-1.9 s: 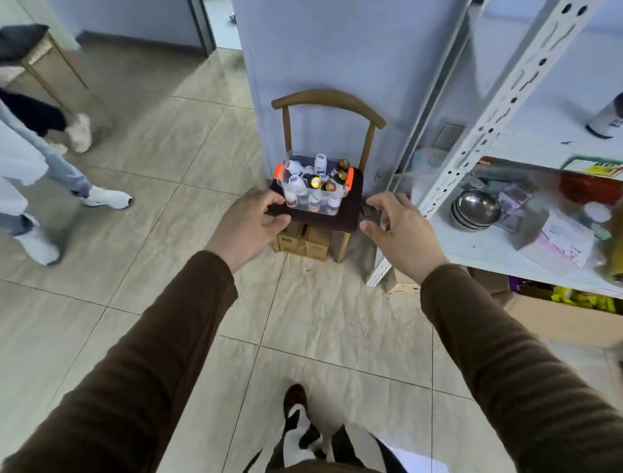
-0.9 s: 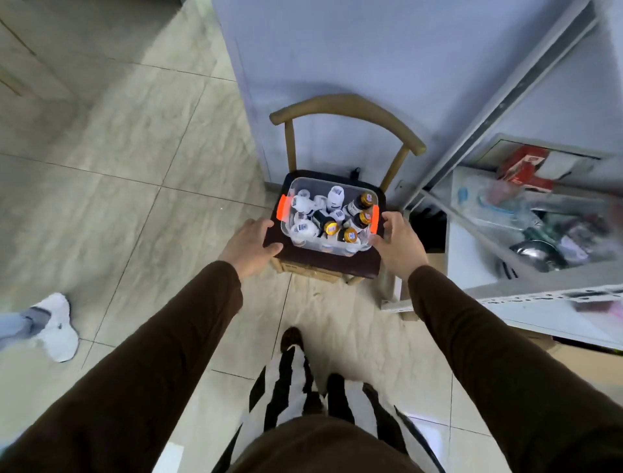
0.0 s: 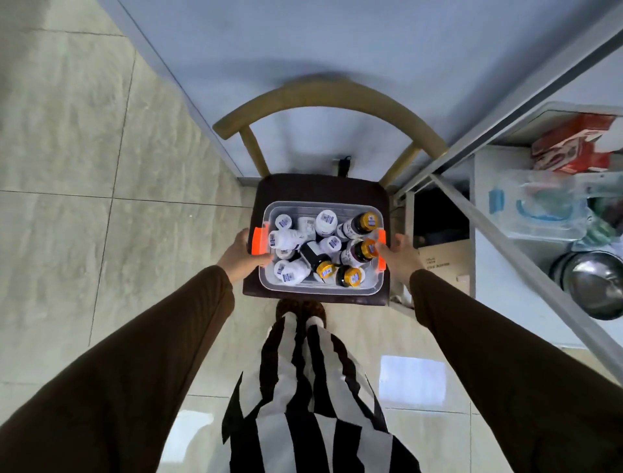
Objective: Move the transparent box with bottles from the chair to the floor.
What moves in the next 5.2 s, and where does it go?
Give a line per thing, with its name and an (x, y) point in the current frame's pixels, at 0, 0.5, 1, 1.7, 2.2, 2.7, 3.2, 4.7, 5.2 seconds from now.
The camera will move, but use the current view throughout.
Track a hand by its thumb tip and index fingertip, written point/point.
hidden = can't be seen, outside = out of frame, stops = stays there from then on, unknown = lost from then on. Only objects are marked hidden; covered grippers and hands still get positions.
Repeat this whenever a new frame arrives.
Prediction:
transparent box with orange latches: (320, 248) (322, 251) (344, 272) outside outside outside outside outside outside
left hand: (275, 259)/(253, 233) (272, 257)/(271, 238) (288, 275)/(283, 257) outside outside outside outside outside outside
right hand: (373, 241)/(389, 239) (373, 232)/(371, 242) (418, 286)/(412, 287) outside outside outside outside outside outside

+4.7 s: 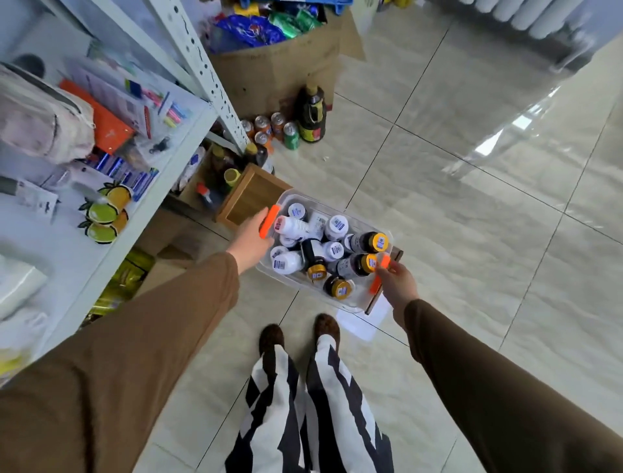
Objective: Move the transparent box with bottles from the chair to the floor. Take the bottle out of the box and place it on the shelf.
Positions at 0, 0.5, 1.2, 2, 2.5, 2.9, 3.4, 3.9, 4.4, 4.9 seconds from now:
brown bottle with gold cap: (313, 258) (313, 258) (322, 255) outside hidden hidden hidden hidden hidden hidden
white bottle with blue label: (336, 227) (336, 227) (335, 222) outside hidden hidden hidden hidden hidden hidden
left hand: (270, 238)/(273, 211) (297, 277)/(321, 254) (310, 265)/(316, 240) outside unknown
right hand: (379, 263)/(375, 266) (345, 243)/(338, 215) (344, 227)/(337, 210) unknown

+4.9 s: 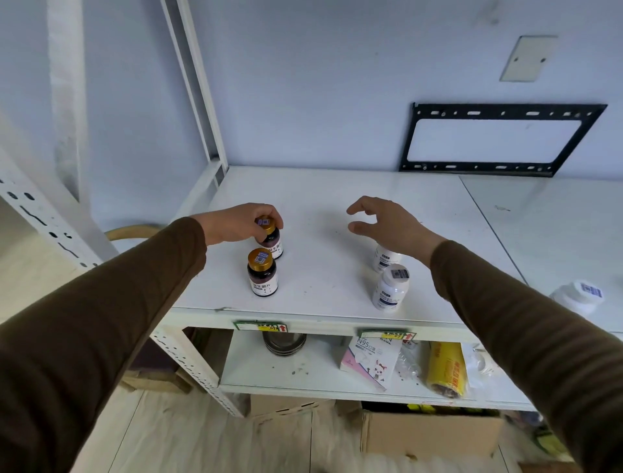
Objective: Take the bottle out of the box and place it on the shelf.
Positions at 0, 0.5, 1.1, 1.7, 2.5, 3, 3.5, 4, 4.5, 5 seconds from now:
left hand: (261, 239)/(280, 230) (282, 231)/(290, 207) (364, 248)/(375, 221) (588, 447)/(602, 414) outside outside outside outside outside outside
right hand: (349, 224)/(349, 214) (357, 221)/(356, 211) (447, 263)/(452, 238) outside outside outside outside outside outside outside

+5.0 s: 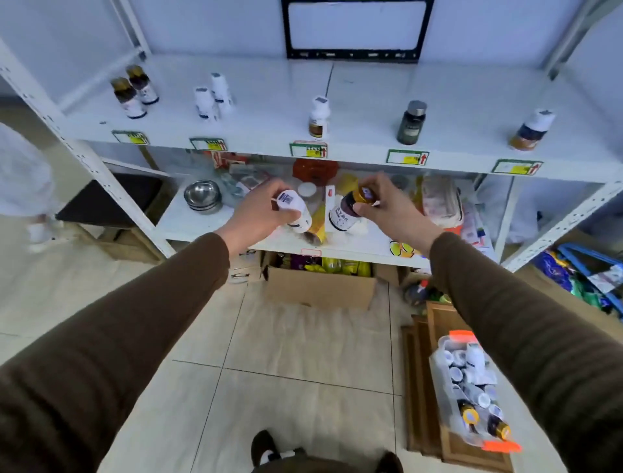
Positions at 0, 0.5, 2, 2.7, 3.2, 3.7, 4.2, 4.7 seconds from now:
brown bottle with gold cap: (349, 210) (217, 136) (159, 72) stops
white bottle with blue label: (294, 211) (170, 147) (114, 36) (152, 25) (215, 63) (227, 72) stops
left hand: (300, 215)/(294, 196) (176, 145)/(168, 134) (119, 32)/(114, 26) (159, 21)/(156, 18) (223, 63)/(220, 59) (234, 76)/(233, 70) (205, 62)/(204, 46) (219, 137)/(224, 112)
right hand: (357, 206)/(361, 190) (220, 133)/(218, 114) (162, 68)/(154, 59) (200, 58)/(201, 49) (249, 80)/(251, 76) (251, 85)/(253, 82) (244, 82)/(248, 71) (257, 153)/(264, 133)

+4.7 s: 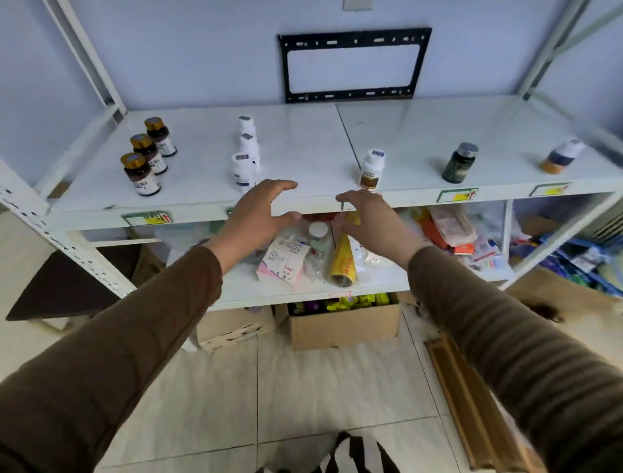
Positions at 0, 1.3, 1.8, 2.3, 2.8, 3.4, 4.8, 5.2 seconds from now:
brown bottle with gold cap: hidden (570, 426) (570, 426) (574, 420) (601, 349) (504, 267) (178, 92) (168, 107)
white bottle with blue label: hidden (573, 358) (546, 362) (537, 365) (548, 324) (449, 266) (123, 95) (96, 88)
left hand: (299, 213)/(297, 184) (569, 389)/(561, 368) (543, 374)/(544, 350) (526, 365)/(534, 356) (552, 327)/(541, 313) (456, 269)/(448, 252) (126, 86)/(116, 77) (101, 83)/(93, 72)
right hand: (341, 223)/(339, 198) (618, 402)/(610, 387) (591, 434)/(580, 415) (586, 427)/(581, 411) (614, 351)/(604, 337) (511, 267)/(508, 247) (173, 83)/(173, 74) (162, 100)/(162, 92)

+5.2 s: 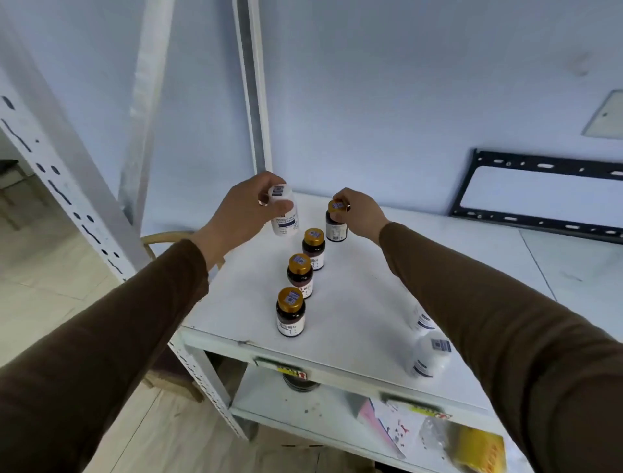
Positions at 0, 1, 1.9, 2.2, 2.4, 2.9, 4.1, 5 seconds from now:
white bottle with blue label: (282, 209) (371, 208) (416, 239) (423, 240) (423, 240) (423, 240) hidden hidden
left hand: (289, 203)/(284, 189) (380, 204)/(377, 190) (421, 239)/(418, 227) (427, 233)/(415, 206) (428, 239)/(420, 212) (511, 422)/(514, 369) outside outside
right hand: (334, 214)/(335, 203) (404, 218)/(405, 207) (476, 265)/(471, 255) (478, 270)/(475, 259) (493, 279)/(490, 262) (592, 469)/(589, 422) outside outside

